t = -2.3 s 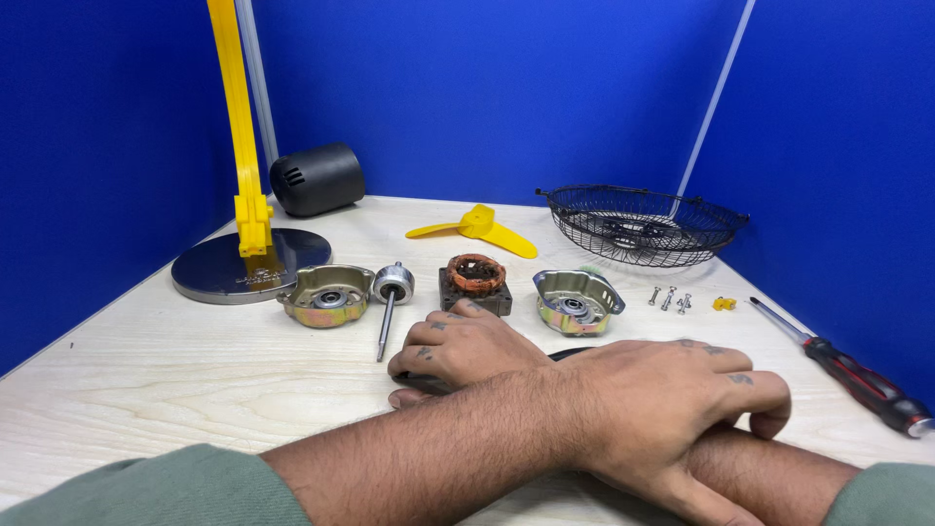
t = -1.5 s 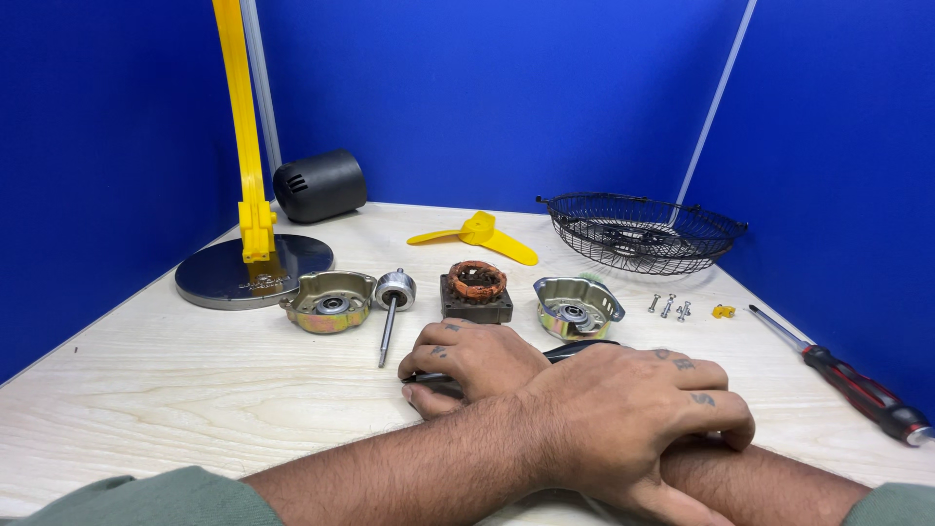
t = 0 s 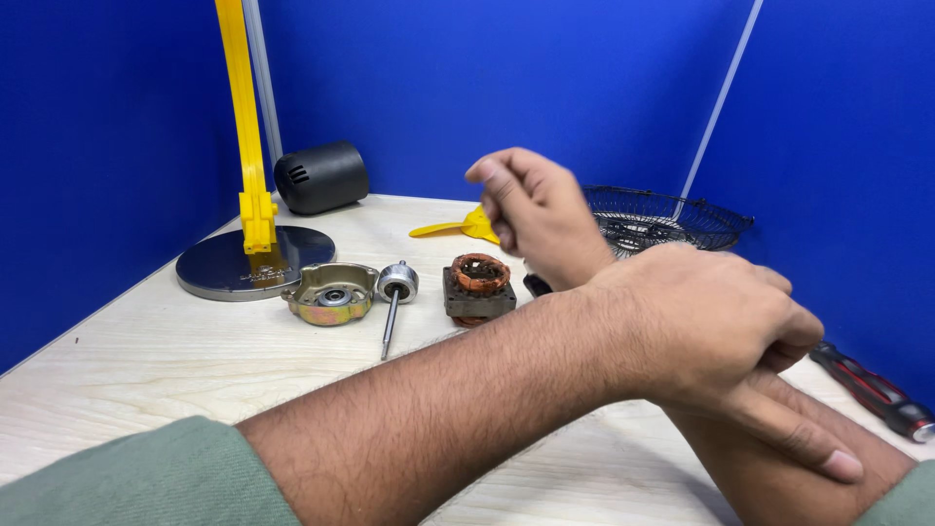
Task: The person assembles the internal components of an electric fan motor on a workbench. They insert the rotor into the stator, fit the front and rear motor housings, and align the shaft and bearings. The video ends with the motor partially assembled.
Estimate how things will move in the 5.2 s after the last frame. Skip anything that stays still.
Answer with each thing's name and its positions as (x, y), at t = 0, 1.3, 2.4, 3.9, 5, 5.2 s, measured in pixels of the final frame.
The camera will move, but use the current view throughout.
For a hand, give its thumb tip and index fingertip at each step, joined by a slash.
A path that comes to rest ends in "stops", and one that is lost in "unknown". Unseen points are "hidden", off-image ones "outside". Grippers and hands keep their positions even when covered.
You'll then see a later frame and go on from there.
black-handled screwdriver: (535, 283) (547, 278) (571, 278) (568, 282) (553, 276) (552, 275)
brass-coloured motor housing: (332, 295) (332, 295) (332, 295) (332, 295) (333, 276) (337, 271)
left hand: (825, 470)/(749, 373) (858, 501)/(726, 414) (396, 254)/(375, 249) (360, 289)/(347, 243) (355, 320)/(334, 230) (361, 315)/(340, 215)
right hand: (485, 171)/(471, 186) (617, 191)/(598, 182) (643, 184)/(618, 188) (636, 182)/(602, 198) (607, 181)/(569, 177) (605, 180)/(568, 175)

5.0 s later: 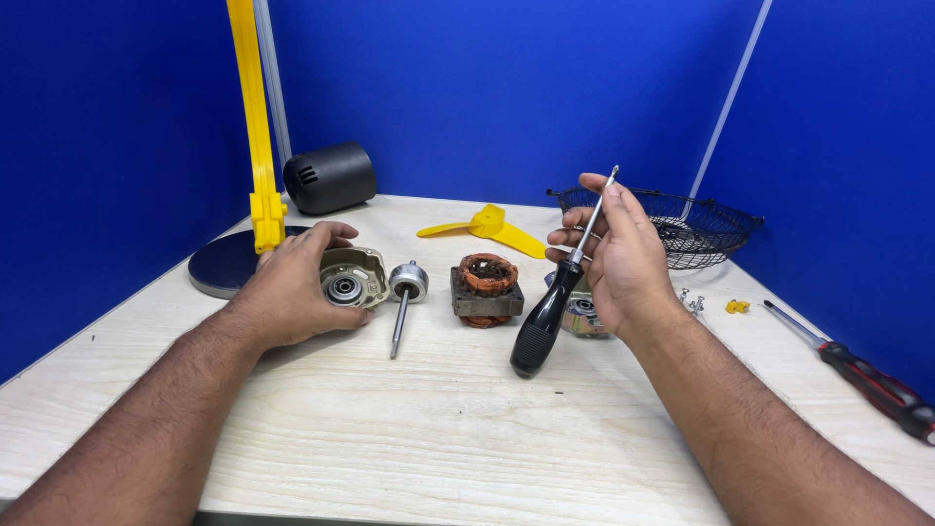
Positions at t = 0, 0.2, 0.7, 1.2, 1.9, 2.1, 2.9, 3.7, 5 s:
black-handled screwdriver: (564, 282) (563, 282) (549, 292) (546, 292) (553, 314) (539, 345) (536, 359) stops
silver rotor with shaft: (408, 288) (408, 288) (408, 288) (408, 288) (408, 288) (408, 288) (408, 288) (408, 288) (430, 250)
left hand: (367, 326)/(347, 237) (373, 321)/(353, 222) (374, 320)/(349, 252) (375, 309)/(342, 251) (373, 301)/(334, 236) (369, 303)/(336, 236) (370, 303)/(341, 244) (372, 303)/(342, 246) (417, 250)/(413, 247)
right hand: (618, 187)/(580, 183) (616, 186)/(579, 182) (585, 205)/(557, 192) (577, 205)/(551, 189) (498, 293)/(469, 267) (480, 345)/(457, 323) (471, 370)/(465, 353) (471, 364)/(467, 343) (477, 320)/(476, 303)

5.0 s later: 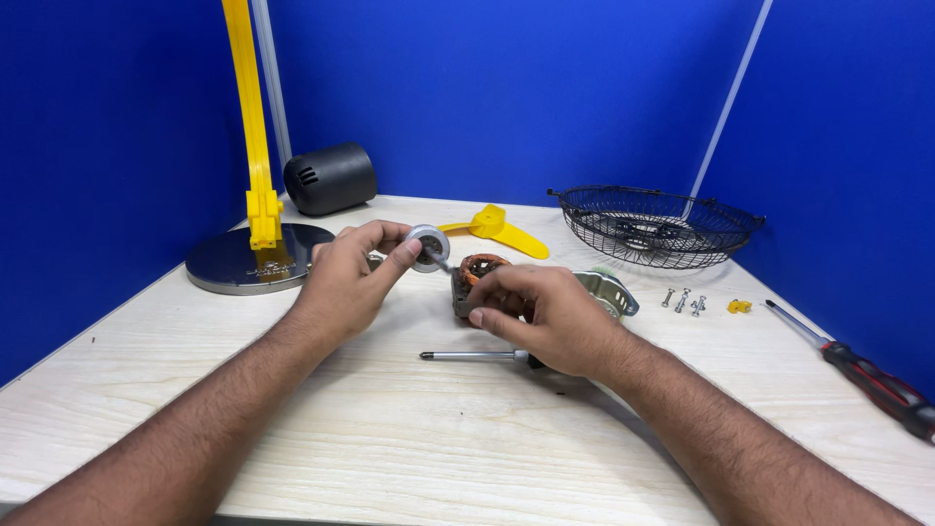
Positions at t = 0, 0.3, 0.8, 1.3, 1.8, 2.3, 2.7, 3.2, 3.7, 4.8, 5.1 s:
silver rotor with shaft: (428, 250) (484, 264) (500, 265) (511, 268) (503, 280) (471, 287) (452, 294) (471, 285) (482, 265) (465, 270) (475, 268)
left hand: (415, 250)/(410, 247) (461, 252)/(476, 275) (437, 248)/(450, 261) (453, 239)/(482, 261) (471, 272)/(482, 293) (448, 266)/(474, 290) (434, 265)/(467, 283) (446, 269)/(471, 281) (451, 260)/(466, 275) (425, 238)/(421, 260) (433, 228)/(426, 248)
right hand: (475, 320)/(473, 303) (477, 302)/(483, 238) (507, 273)/(482, 260) (552, 229)/(493, 304) (538, 233)/(494, 302) (523, 243)/(501, 302) (507, 260)/(491, 291) (505, 263)/(500, 288) (514, 260)/(498, 286) (490, 297)/(483, 263) (499, 280)/(479, 263)

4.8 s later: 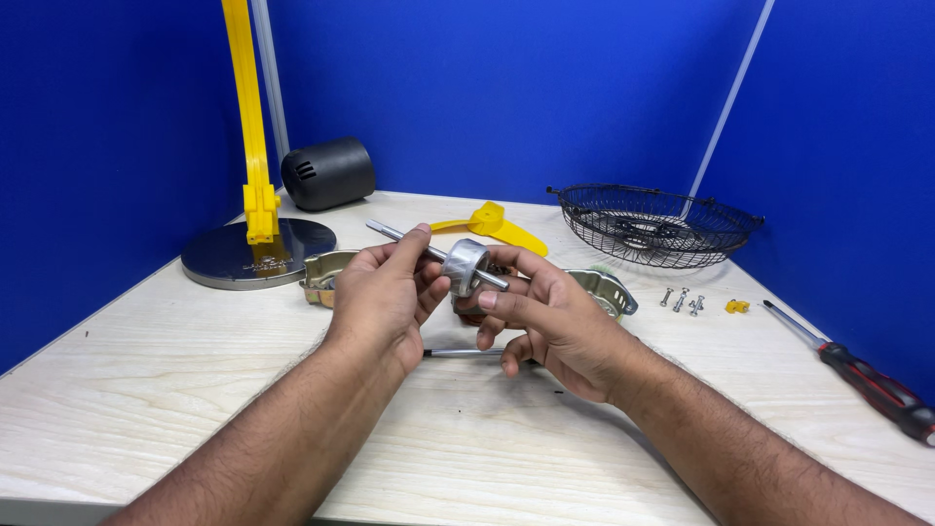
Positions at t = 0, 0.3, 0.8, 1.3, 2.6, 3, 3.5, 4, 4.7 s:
silver rotor with shaft: (462, 264) (473, 263) (491, 249) (489, 264) (502, 273) (488, 278) (524, 254) (523, 268) (539, 276)
brass-coloured motor housing: (327, 278) (327, 278) (327, 278) (327, 278) (327, 278) (327, 278) (327, 278) (327, 278) (360, 247)
left hand: (422, 232)/(417, 254) (430, 222)/(423, 242) (465, 244)/(468, 236) (513, 269)/(497, 248) (517, 306)/(482, 263) (501, 311)/(469, 271) (517, 291)/(498, 241) (442, 298)/(409, 214) (362, 300)/(335, 167)
right hand: (487, 293)/(481, 258) (497, 275)/(476, 258) (530, 250)/(491, 254) (526, 257)/(498, 285) (522, 261)/(487, 283) (506, 253)/(467, 265) (559, 222)/(486, 250) (549, 233)/(485, 257) (552, 243)/(502, 249)

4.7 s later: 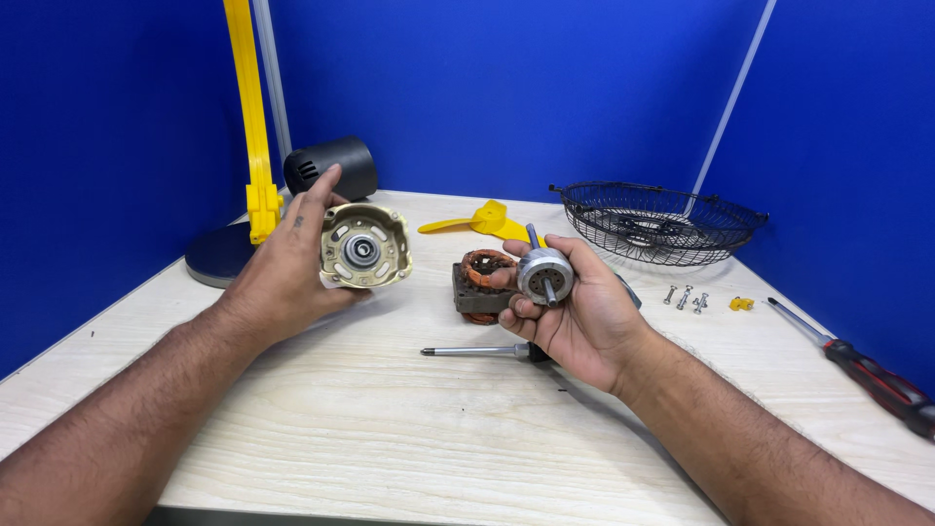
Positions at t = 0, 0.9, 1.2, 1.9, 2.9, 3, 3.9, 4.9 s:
silver rotor with shaft: (544, 275) (539, 272) (537, 271) (531, 239) (491, 264) (491, 264) (485, 270) (475, 286)
brass-coloured motor housing: (364, 247) (423, 237) (430, 247) (444, 265) (454, 278) (454, 278) (456, 280) (463, 283)
left hand: (367, 300)/(341, 168) (437, 285)/(370, 181) (437, 305)/(389, 189) (452, 322)/(406, 209) (465, 340)/(425, 225) (465, 339)/(425, 225) (462, 344)/(422, 227) (475, 346)/(433, 230)
right hand: (556, 242)/(507, 248) (558, 246)/(516, 226) (544, 262)/(517, 232) (535, 240)/(526, 211) (488, 281)/(493, 238) (488, 282)/(495, 237) (484, 294)/(489, 243) (466, 321)/(474, 264)

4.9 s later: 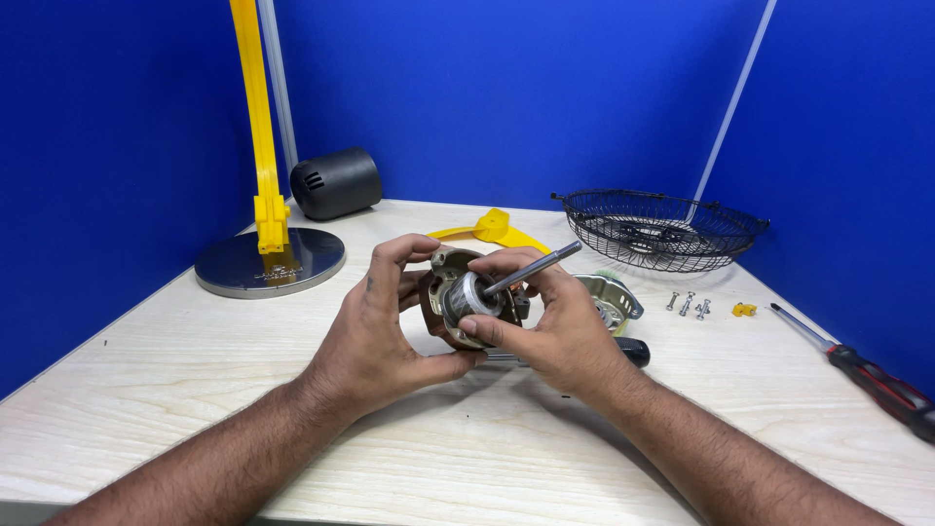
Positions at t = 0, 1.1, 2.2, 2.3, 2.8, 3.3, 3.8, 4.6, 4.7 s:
silver rotor with shaft: (476, 295) (508, 262) (498, 265) (498, 265) (488, 262) (498, 254) (471, 283) (444, 288) (443, 285)
brass-coloured motor housing: (462, 298) (483, 268) (499, 270) (499, 271) (499, 265) (485, 265) (465, 287) (439, 294) (437, 289)
left hand: (477, 355)/(435, 242) (490, 350)/(450, 239) (490, 341)/(459, 253) (492, 343)/(456, 254) (489, 330)/(454, 247) (474, 303)/(452, 243) (442, 316)/(450, 309) (428, 314)/(434, 307) (424, 312)/(433, 301)
right hand: (468, 330)/(475, 273) (510, 271)/(519, 229) (535, 254)/(482, 267) (535, 255)/(483, 270) (537, 254)/(496, 258) (511, 274)/(508, 241) (481, 316)/(473, 285) (472, 318)/(435, 302) (458, 328)/(428, 300)

